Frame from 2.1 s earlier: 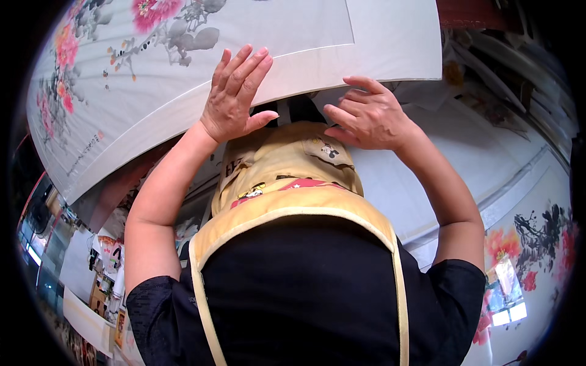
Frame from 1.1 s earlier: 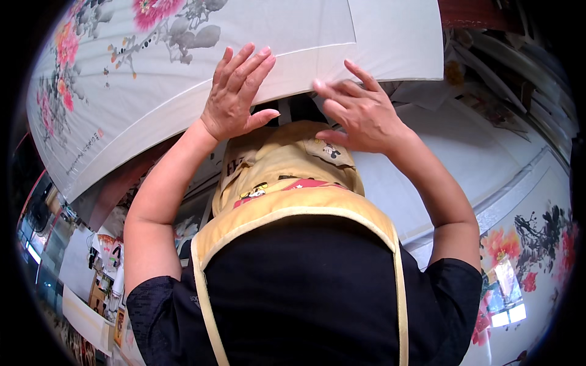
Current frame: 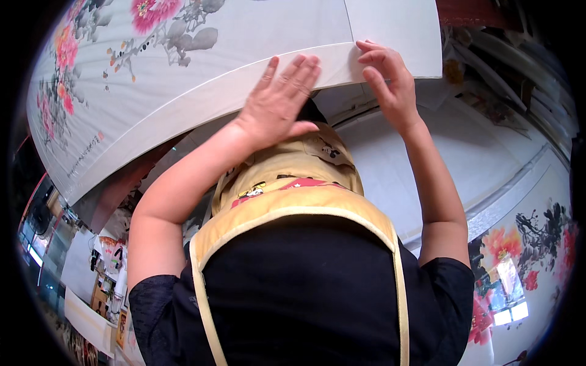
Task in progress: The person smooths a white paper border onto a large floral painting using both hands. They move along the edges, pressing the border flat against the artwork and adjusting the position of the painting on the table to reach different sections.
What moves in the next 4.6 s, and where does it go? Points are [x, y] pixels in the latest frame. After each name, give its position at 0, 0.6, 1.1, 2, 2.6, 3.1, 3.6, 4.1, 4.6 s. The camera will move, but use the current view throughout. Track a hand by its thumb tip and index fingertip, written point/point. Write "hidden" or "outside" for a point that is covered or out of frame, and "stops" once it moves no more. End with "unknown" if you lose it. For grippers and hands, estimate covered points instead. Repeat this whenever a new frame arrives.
left hand: [317, 124]/[320, 72] [290, 111]/[295, 65] [295, 154]/[298, 136] [295, 137]/[298, 133] [293, 138]/[297, 134] [292, 137]/[296, 133] [294, 138]/[299, 133] [294, 130]/[299, 125] [278, 98]/[299, 103]
right hand: [363, 68]/[363, 62] [375, 71]/[374, 66] [337, 96]/[333, 76] [322, 107]/[325, 94] [325, 119]/[322, 91] [338, 127]/[336, 109] [324, 128]/[325, 105] [338, 155]/[354, 144] [322, 121]/[326, 92]

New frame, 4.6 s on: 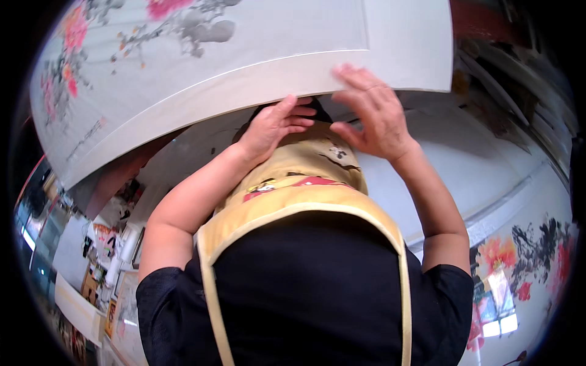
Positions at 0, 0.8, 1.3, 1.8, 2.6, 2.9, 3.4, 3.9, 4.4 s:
large floral painting with white border: [209, 46] [180, 56] [214, 46] [216, 44] [217, 42] [217, 41] [216, 44] [216, 45] [216, 49]
left hand: [289, 95]/[309, 102] [290, 84]/[312, 96] [285, 84]/[314, 96] [279, 81]/[312, 93] [277, 79]/[310, 91] [272, 80]/[307, 91] [267, 82]/[304, 91] stops
right hand: [333, 122]/[340, 94] [328, 131]/[311, 109] [335, 147]/[316, 117] [339, 139]/[329, 110] [376, 93]/[419, 53] [322, 153]/[303, 139] [353, 115]/[353, 84] [328, 134]/[318, 107] [339, 124]/[339, 107]

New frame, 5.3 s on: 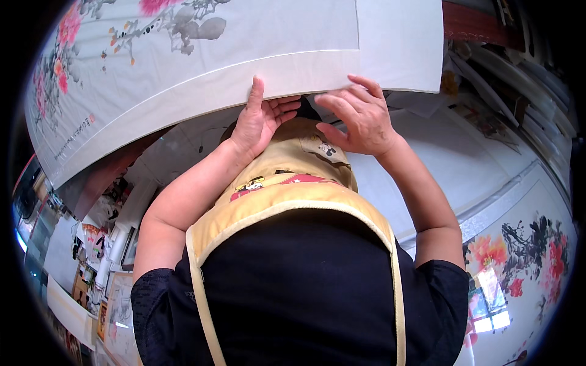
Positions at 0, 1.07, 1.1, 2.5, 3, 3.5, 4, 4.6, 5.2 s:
right hand: [320, 124]/[320, 101] [320, 154]/[300, 133] [322, 151]/[303, 131] [325, 115]/[321, 95] [326, 113]/[325, 96] [325, 111]/[323, 93] [326, 112]/[325, 95] [329, 109]/[329, 97] [333, 117]/[334, 108]

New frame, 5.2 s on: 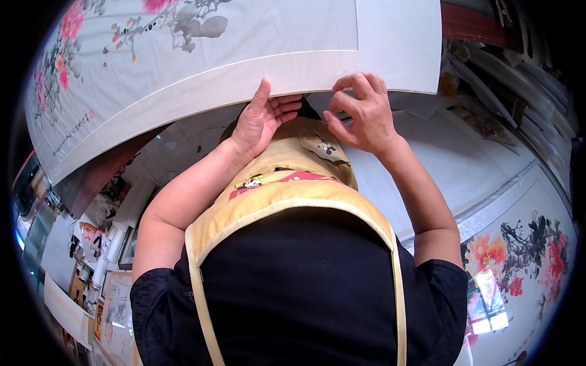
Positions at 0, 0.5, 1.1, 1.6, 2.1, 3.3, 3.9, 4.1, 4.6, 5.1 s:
right hand: [332, 114]/[332, 105] [332, 113]/[333, 104] [333, 138]/[335, 130] [340, 106]/[346, 97] [340, 103]/[340, 85] [318, 147]/[303, 129] [336, 104]/[339, 90] [338, 104]/[338, 85] [338, 119]/[340, 108] [339, 114]/[338, 93]

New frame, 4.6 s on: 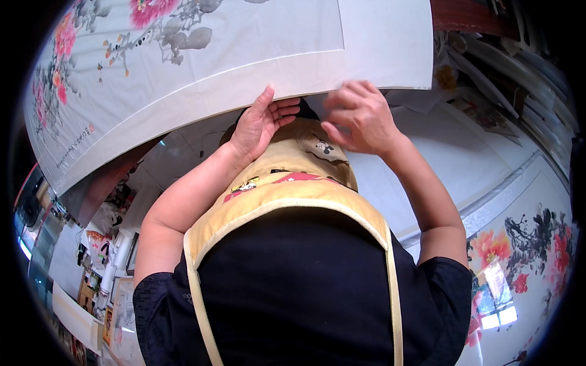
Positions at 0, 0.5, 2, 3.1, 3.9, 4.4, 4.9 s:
large floral painting with white border: [193, 50] [191, 50] [172, 16] [157, 14] [176, 29] [157, 22] [157, 22]
right hand: [329, 119]/[330, 108] [330, 114]/[326, 94] [447, 76]/[478, 81] [454, 52]/[436, 68] [455, 24]/[472, 25] [236, 113]/[212, 92] [176, 104]/[174, 104]

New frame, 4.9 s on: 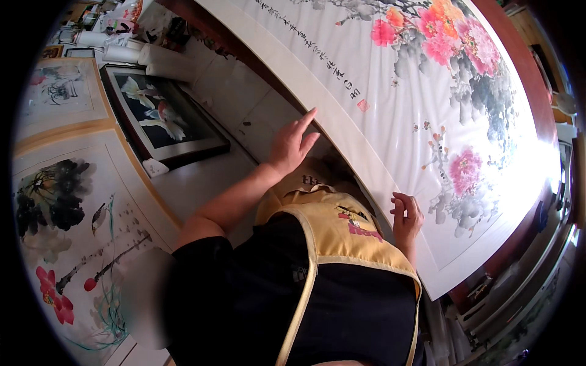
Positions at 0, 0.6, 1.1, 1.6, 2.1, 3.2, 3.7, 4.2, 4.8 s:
large floral painting with white border: [430, 114] [430, 114] [430, 114] [430, 114] [430, 114] [430, 114] [430, 114] [363, 107] [378, 76]
left hand: [319, 134]/[313, 119] [269, 117]/[262, 109] [266, 115]/[270, 111] [267, 111]/[272, 110] [268, 113]/[272, 112] [271, 115]/[276, 114] [272, 115]/[277, 113] [266, 78]/[277, 87] [273, 71]/[281, 81]
right hand: [399, 198]/[396, 193] [373, 171]/[371, 160] [311, 134]/[316, 116] [308, 135]/[313, 123] [303, 134]/[312, 117] [304, 132]/[310, 119] [299, 138]/[301, 137] [350, 162]/[337, 158] [355, 169]/[345, 164]

